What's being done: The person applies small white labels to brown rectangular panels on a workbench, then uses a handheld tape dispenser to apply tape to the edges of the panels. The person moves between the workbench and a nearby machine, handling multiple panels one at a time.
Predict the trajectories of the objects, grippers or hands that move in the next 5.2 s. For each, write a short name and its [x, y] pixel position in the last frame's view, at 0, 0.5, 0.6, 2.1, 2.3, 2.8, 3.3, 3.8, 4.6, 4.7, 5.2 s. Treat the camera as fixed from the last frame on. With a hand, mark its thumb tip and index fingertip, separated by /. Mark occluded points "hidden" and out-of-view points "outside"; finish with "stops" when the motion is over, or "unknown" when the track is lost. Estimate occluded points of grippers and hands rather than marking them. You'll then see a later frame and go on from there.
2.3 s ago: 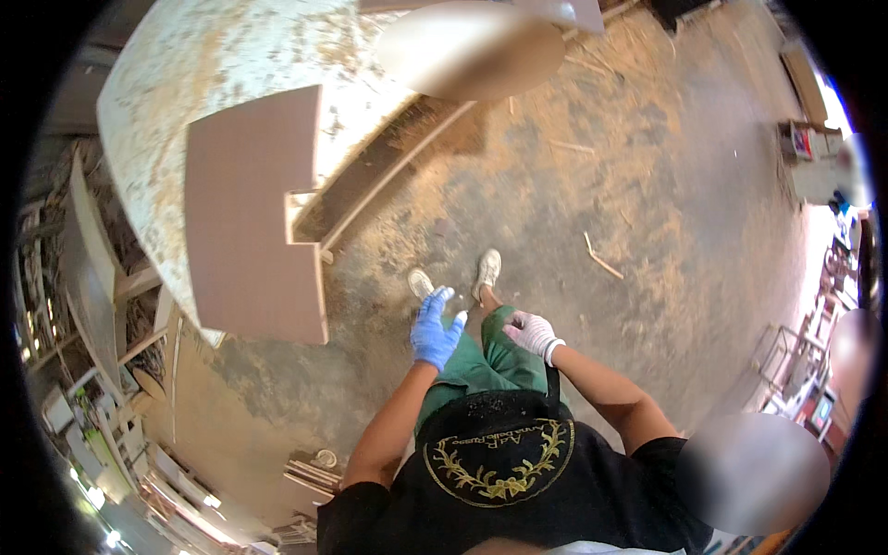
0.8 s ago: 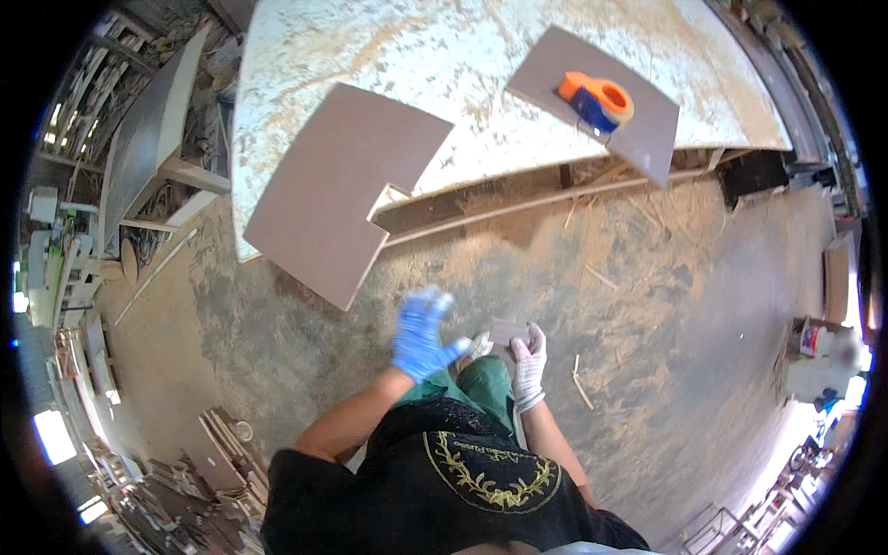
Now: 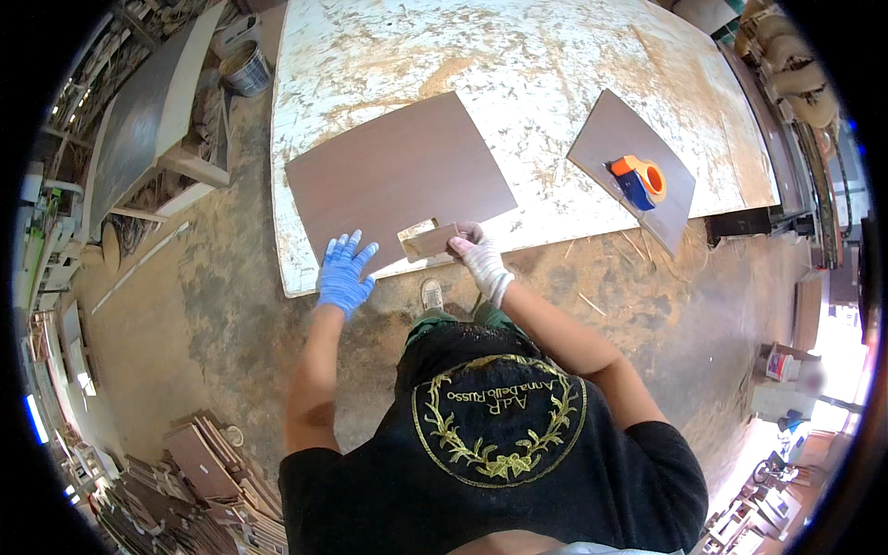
small brown wood insert: [436, 241] [420, 237] stops
orange and blue tape dispenser: [637, 182] [637, 182] [637, 182] [628, 173] [628, 180] [626, 223] [553, 266] [475, 267] [476, 262] [473, 260] [477, 177]
yellowish tape roll: [651, 178] [651, 178] [651, 178] [648, 169] [644, 163] [634, 190] [550, 239] [454, 248] [451, 240] [447, 239] [429, 298]
left hand: [371, 275]/[372, 242] [422, 254]/[413, 229] [422, 255]/[414, 231] [482, 239]/[468, 217] [544, 239]/[531, 211] [595, 237]/[599, 206] [529, 251]/[528, 247] [440, 269]/[434, 260] [427, 260]/[424, 265] [422, 261]/[422, 269] [333, 265]/[336, 267]
right hand: [451, 238]/[454, 228] [434, 241]/[438, 229] [440, 245]/[445, 232] [626, 194]/[635, 185] [629, 203]/[637, 184] [622, 238]/[632, 206] [571, 296]/[549, 251] [500, 291]/[479, 249] [507, 279]/[478, 238] [504, 276]/[479, 237] [502, 188]/[494, 175]

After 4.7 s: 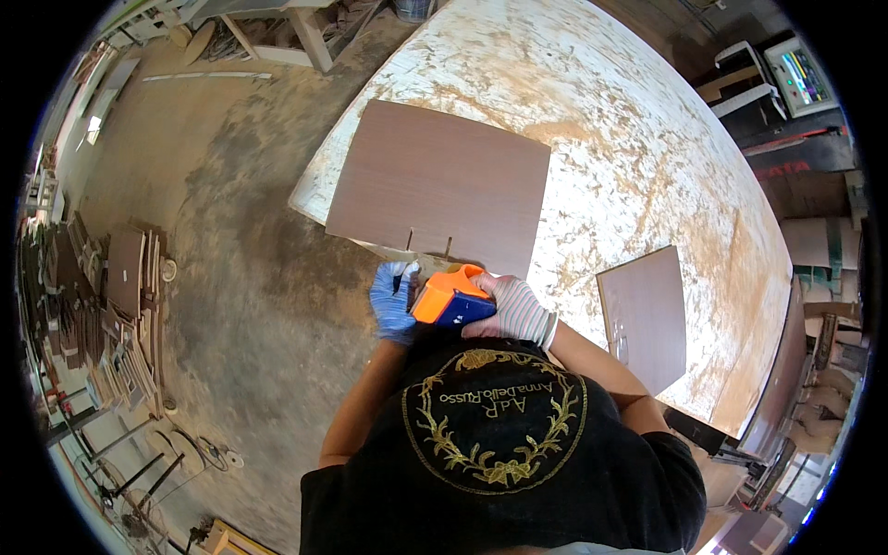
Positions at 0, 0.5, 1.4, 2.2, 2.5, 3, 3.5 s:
orange and blue tape dispenser: [452, 298] [510, 234] [537, 212] [537, 212] [537, 212] [539, 208] [526, 200]
yellowish tape roll: [444, 266] [395, 298] [374, 270] [539, 265] [491, 266] [574, 245] [533, 188]
left hand: [412, 266]/[407, 272] [343, 210]/[345, 214] [291, 219]/[302, 218] [518, 119]/[488, 97] [524, 150]/[513, 144] [525, 135]/[505, 135] [468, 53]/[448, 52]
right hand: [466, 332]/[472, 284] [523, 260]/[526, 244] [419, 297]/[418, 244] [521, 223]/[474, 205] [472, 303]/[469, 242] [534, 227]/[533, 213] [524, 222]/[538, 188]

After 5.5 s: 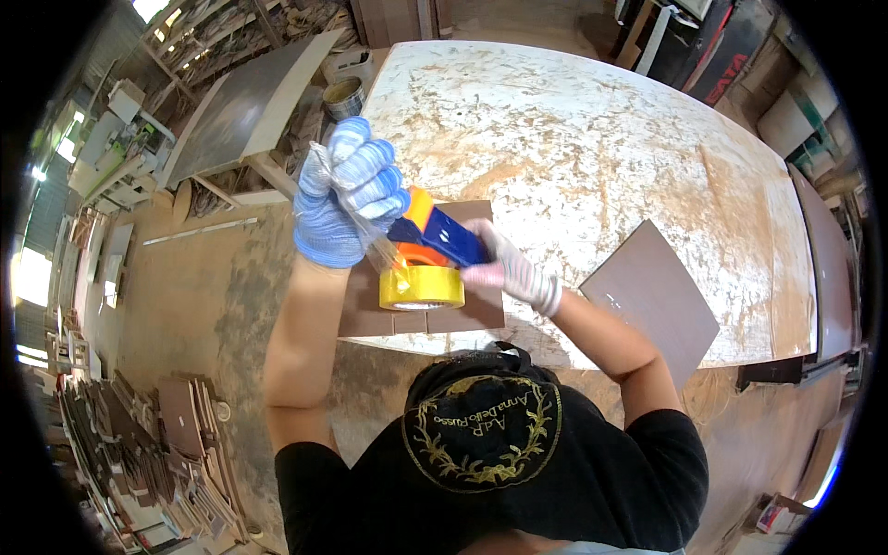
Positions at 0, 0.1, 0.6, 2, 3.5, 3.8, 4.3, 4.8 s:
orange and blue tape dispenser: [437, 233] [444, 266] [450, 291] [484, 286] [353, 248] [354, 255] [331, 272] [241, 299]
yellowish tape roll: [422, 286] [417, 303] [421, 309] hidden [374, 274] [374, 281] [356, 297] [285, 314]
scrap of clear tape: hidden hidden hidden [360, 193] [325, 328] [306, 324] [320, 327] [312, 322]
left hand: [312, 148]/[338, 160] [282, 169]/[308, 175] [268, 173]/[291, 180] [217, 127]/[235, 130] [321, 323]/[323, 319] [303, 322]/[304, 312] [317, 322]/[322, 311] [340, 337]/[330, 323]
right hand: [459, 277]/[458, 235] [464, 319]/[467, 271] [459, 365]/[474, 304] [507, 321]/[506, 268] [381, 250]/[394, 230] [378, 258]/[394, 239] [357, 273]/[373, 253] [275, 301]/[281, 279]

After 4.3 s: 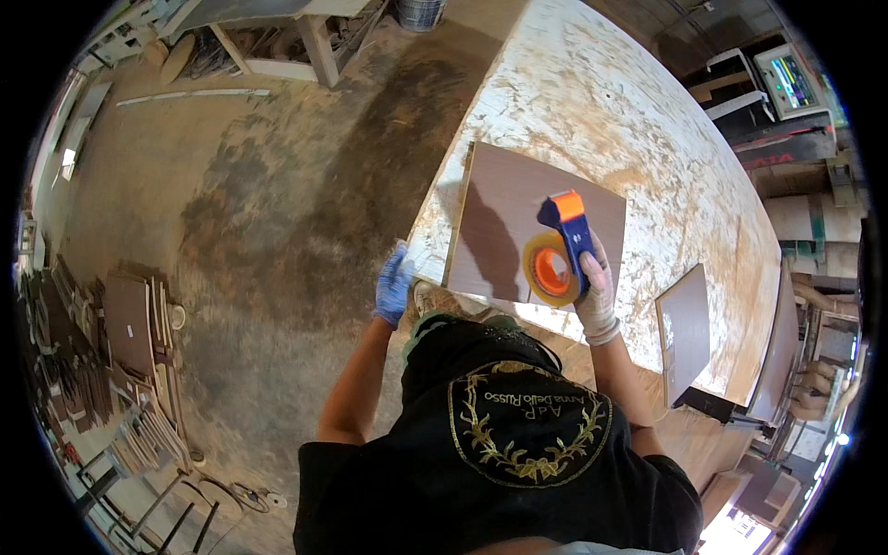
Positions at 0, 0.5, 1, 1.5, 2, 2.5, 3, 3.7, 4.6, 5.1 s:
orange and blue tape dispenser: [566, 241] [403, 214] [402, 219] [425, 199] [432, 204] [449, 197] [553, 226] [560, 252] [598, 318] [593, 300]
yellowish tape roll: [551, 268] [417, 247] [418, 249] [431, 228] [439, 234] [446, 227] [537, 252] [545, 278] hidden hidden
scrap of clear tape: [405, 261] [394, 253] [393, 251] [394, 239] [394, 239] [393, 230] [399, 229] hidden hidden hidden
left hand: [411, 257]/[410, 241] [437, 281]/[424, 260] [429, 284]/[423, 265] [363, 300]/[349, 280] [375, 243]/[370, 231] [391, 229]/[383, 220] [385, 229]/[392, 221] [383, 227]/[390, 209] [480, 276]/[476, 274] [469, 269]/[459, 264]
right hand: [588, 253]/[578, 225] [413, 233]/[409, 198] [406, 237]/[405, 208] [430, 209]/[430, 183] [444, 214]/[439, 190] [472, 206]/[465, 183] [581, 239]/[565, 215] [596, 266]/[574, 240] [623, 333]/[612, 306] [615, 311]/[609, 290]

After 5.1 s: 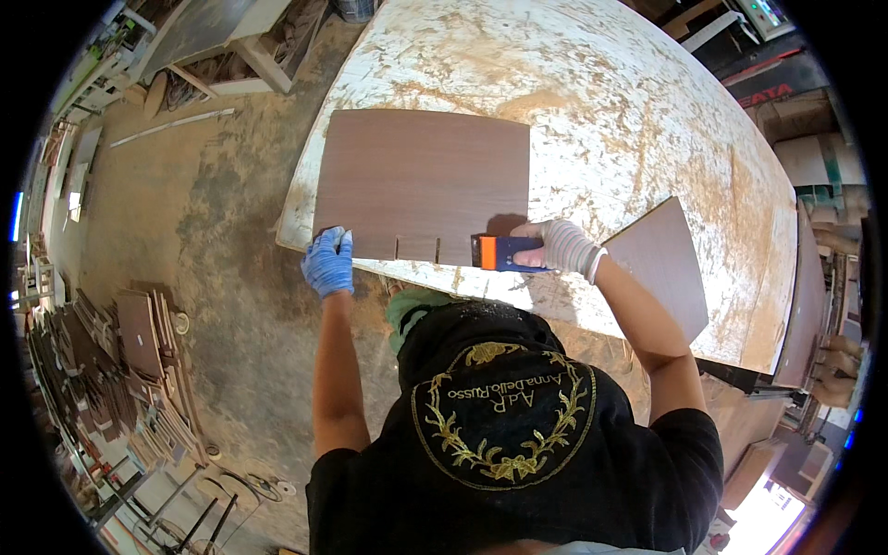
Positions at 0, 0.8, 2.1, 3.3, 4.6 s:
brown notched panel: [423, 183] [423, 183] [423, 183] [421, 178] [637, 265]
brown taped panel: [663, 266] [663, 266] [663, 266] [663, 266] [618, 311]
small brown wood insert: [418, 250] [418, 250] hidden [403, 241] [625, 307]
orange and blue tape dispenser: [508, 253] [502, 252] [476, 228] [585, 188] [585, 188]
yellowish tape roll: hidden hidden [508, 231] [607, 190] [607, 190]
left hand: [348, 235]/[339, 232] [462, 281]/[448, 233] [469, 298]/[475, 249] [332, 209]/[307, 191] [611, 239]/[597, 222]
right hand: [520, 261]/[518, 237] [510, 259]/[513, 233] [457, 250]/[461, 242] [483, 248]/[514, 237] [667, 347]/[661, 336]

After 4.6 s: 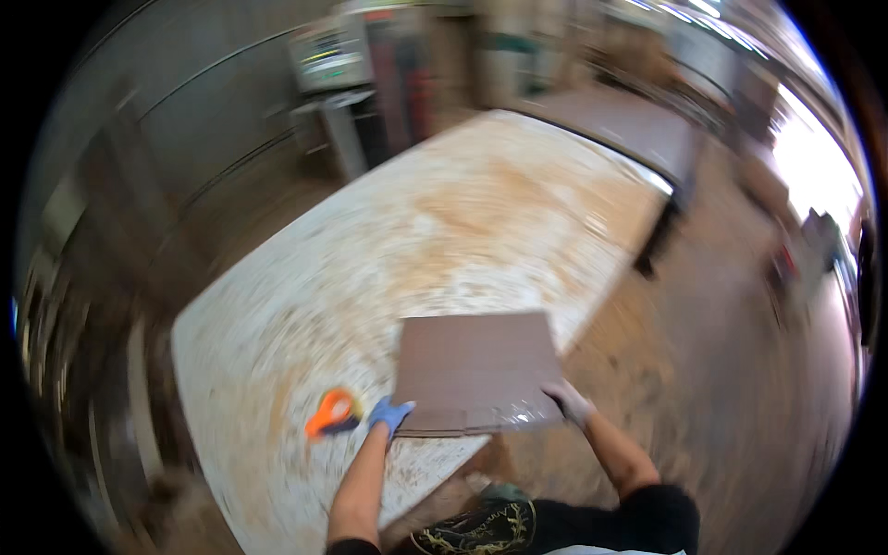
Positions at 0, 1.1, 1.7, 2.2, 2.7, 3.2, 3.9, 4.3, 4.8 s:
brown notched panel: [476, 369] outside outside outside outside outside outside hidden hidden
small brown wood insert: [481, 418] outside hidden hidden hidden hidden hidden hidden hidden
right hand: [548, 388]/[540, 386] outside unknown

